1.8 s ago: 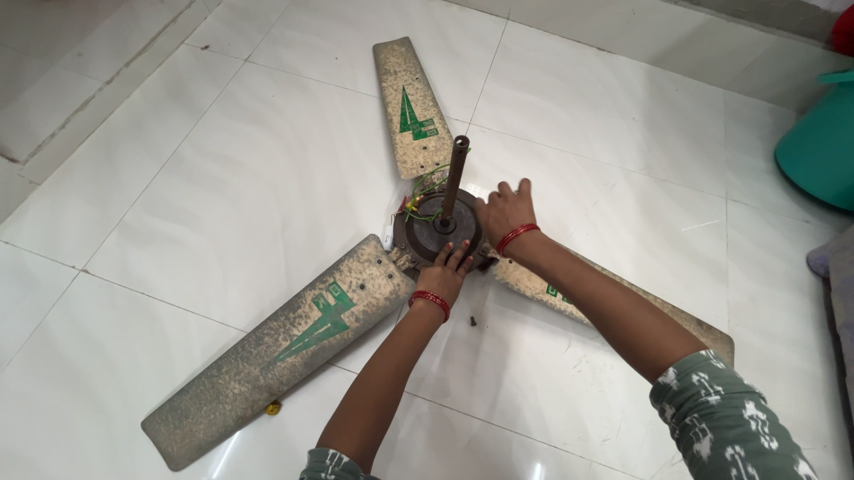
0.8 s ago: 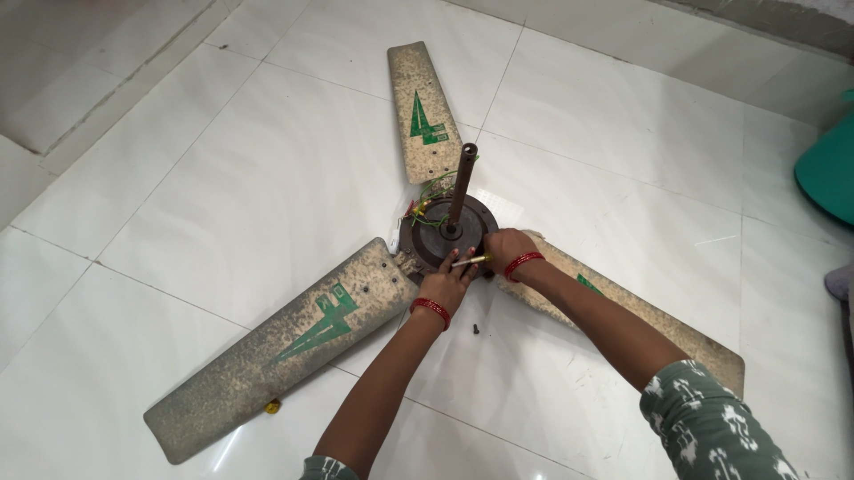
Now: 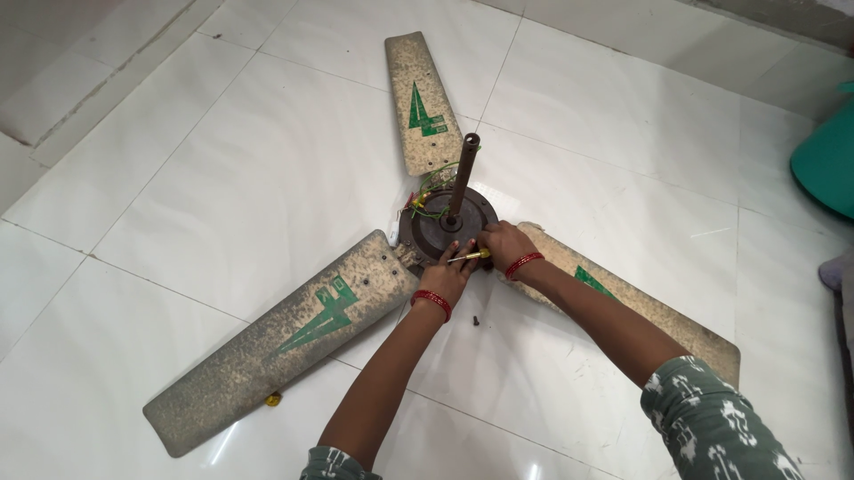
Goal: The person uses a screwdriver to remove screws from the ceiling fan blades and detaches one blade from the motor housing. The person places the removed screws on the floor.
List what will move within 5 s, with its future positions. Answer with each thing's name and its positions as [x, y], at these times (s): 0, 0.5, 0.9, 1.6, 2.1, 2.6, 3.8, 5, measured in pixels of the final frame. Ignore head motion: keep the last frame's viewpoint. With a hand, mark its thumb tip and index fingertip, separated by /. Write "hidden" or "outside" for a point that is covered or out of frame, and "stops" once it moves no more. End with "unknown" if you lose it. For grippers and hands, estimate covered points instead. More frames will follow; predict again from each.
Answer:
yellow-handled screwdriver: [478, 255] [479, 240] [481, 275] [486, 298] [480, 291] [446, 255] [431, 246] hidden
dusty fan blade with green logo: [284, 340] [284, 340] [284, 340] [284, 340] [291, 339] [298, 356] [308, 366] [308, 366]
left hand: [455, 275]/[474, 257] [450, 279]/[474, 258] [451, 278]/[476, 257] [457, 288]/[474, 261] [426, 307]/[400, 237] [416, 313]/[405, 246] stops
right hand: [488, 251]/[482, 245] [495, 249]/[494, 244] [477, 290]/[491, 287] [480, 320]/[485, 314] [473, 298]/[479, 297] [454, 255]/[446, 253] [449, 245]/[450, 245] [431, 250]/[445, 246]

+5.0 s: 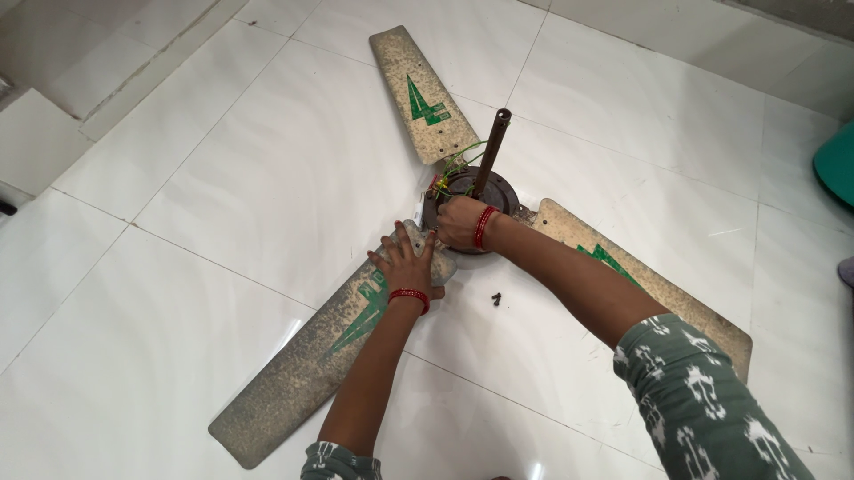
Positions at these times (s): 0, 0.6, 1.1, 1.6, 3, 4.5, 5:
right hand: [452, 234]/[467, 230] [450, 242]/[452, 236] [444, 234]/[454, 229] [441, 242]/[443, 242] [454, 238]/[464, 234] [442, 239]/[450, 226] [453, 230]/[459, 226]

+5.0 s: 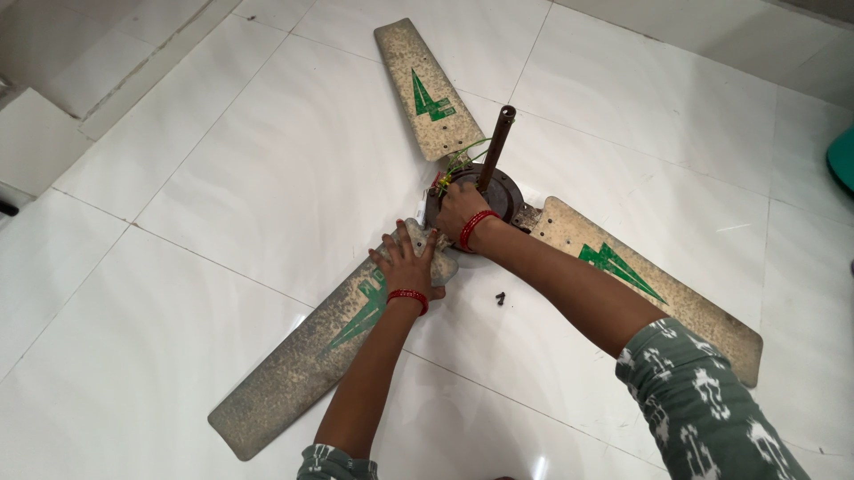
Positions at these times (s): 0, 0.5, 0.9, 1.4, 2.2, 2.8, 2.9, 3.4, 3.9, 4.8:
right hand: [454, 228]/[461, 223] [459, 231]/[462, 223] [450, 233]/[452, 226] [455, 233]/[458, 230] [450, 235]/[452, 230] [451, 237]/[455, 231] [450, 235]/[453, 230] [449, 242]/[440, 231] [449, 240]/[446, 229] [449, 231]/[446, 226]

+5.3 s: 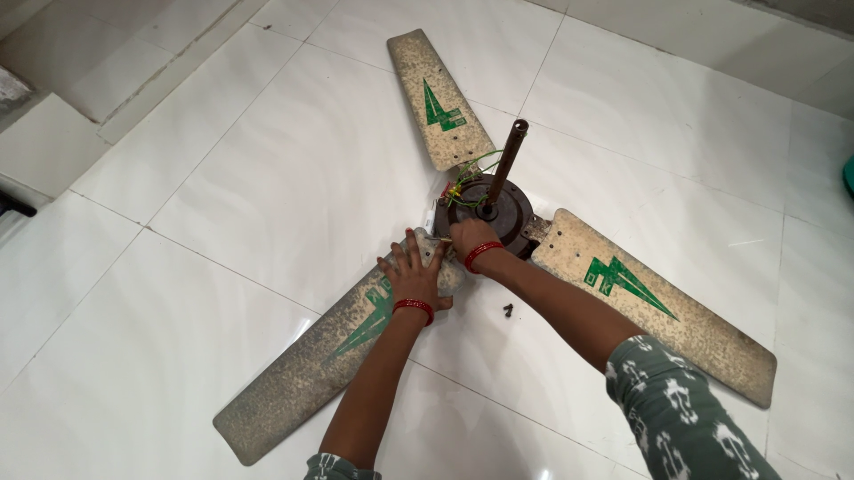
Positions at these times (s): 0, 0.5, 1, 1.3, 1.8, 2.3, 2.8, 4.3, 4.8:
yellow-handled screwdriver: [446, 240] [487, 288] [490, 271] [468, 239] [460, 235] [453, 237] hidden hidden hidden
right hand: [461, 250]/[462, 242] [493, 302]/[493, 298] [496, 290]/[494, 282] [484, 240]/[475, 234] [480, 232]/[470, 231] [468, 232]/[471, 234] [453, 231]/[456, 221] [444, 242]/[451, 229] [446, 236]/[449, 231]

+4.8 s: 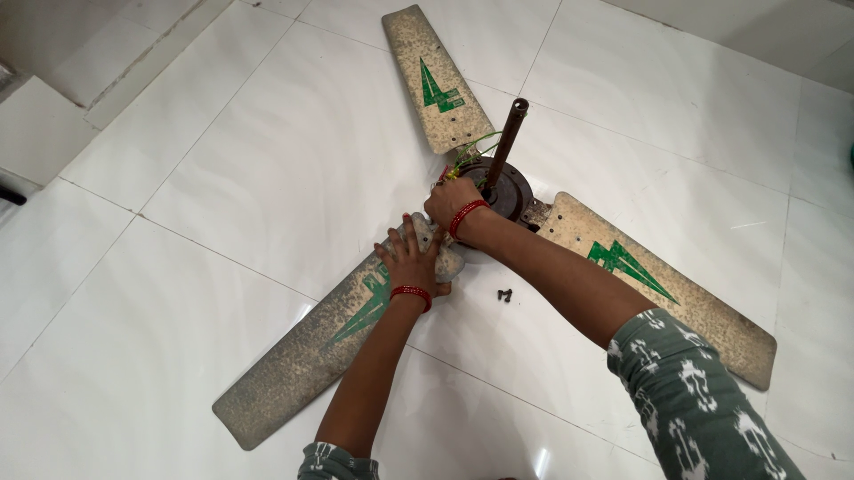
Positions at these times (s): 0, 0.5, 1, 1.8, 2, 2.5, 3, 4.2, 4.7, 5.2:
yellow-handled screwdriver: hidden hidden hidden hidden hidden hidden [450, 212] [435, 214] [435, 205] [493, 281]
right hand: [445, 219]/[448, 213] [451, 216]/[456, 208] [455, 217]/[460, 203] [443, 214]/[444, 204] [442, 213]/[447, 207] [443, 216]/[450, 208] [459, 215]/[472, 205] [447, 218]/[450, 213] [448, 210]/[445, 207] [493, 293]/[495, 289]

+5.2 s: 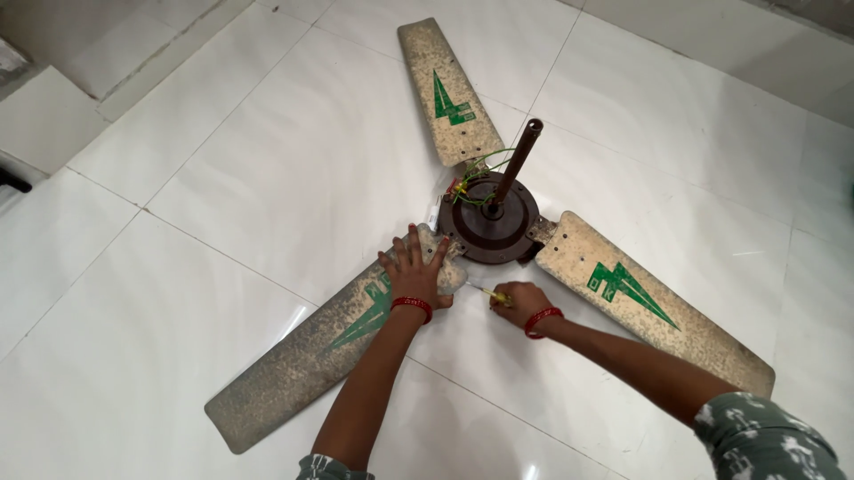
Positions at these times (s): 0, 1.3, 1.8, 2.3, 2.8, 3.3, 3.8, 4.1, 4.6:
yellow-handled screwdriver: [494, 295] [509, 272] [514, 252] [533, 256] [543, 240] [507, 237] [495, 236] [499, 235] [503, 243]
dusty fan blade with green logo: [334, 339] [305, 368] stops
left hand: [451, 303]/[445, 237] [434, 349]/[427, 281] [459, 241]/[433, 218] [449, 234]/[432, 220] [468, 254]/[446, 249] [494, 271]/[463, 258] [521, 288]/[498, 271] [455, 249]/[445, 246] [435, 271]/[425, 192]
right hand: [493, 307]/[495, 303] [507, 283]/[507, 278] [518, 259]/[511, 247] [539, 267]/[539, 256] [541, 249]/[542, 241] [509, 246]/[510, 239] [495, 247]/[488, 232] [498, 245]/[490, 229] [501, 255]/[490, 238]

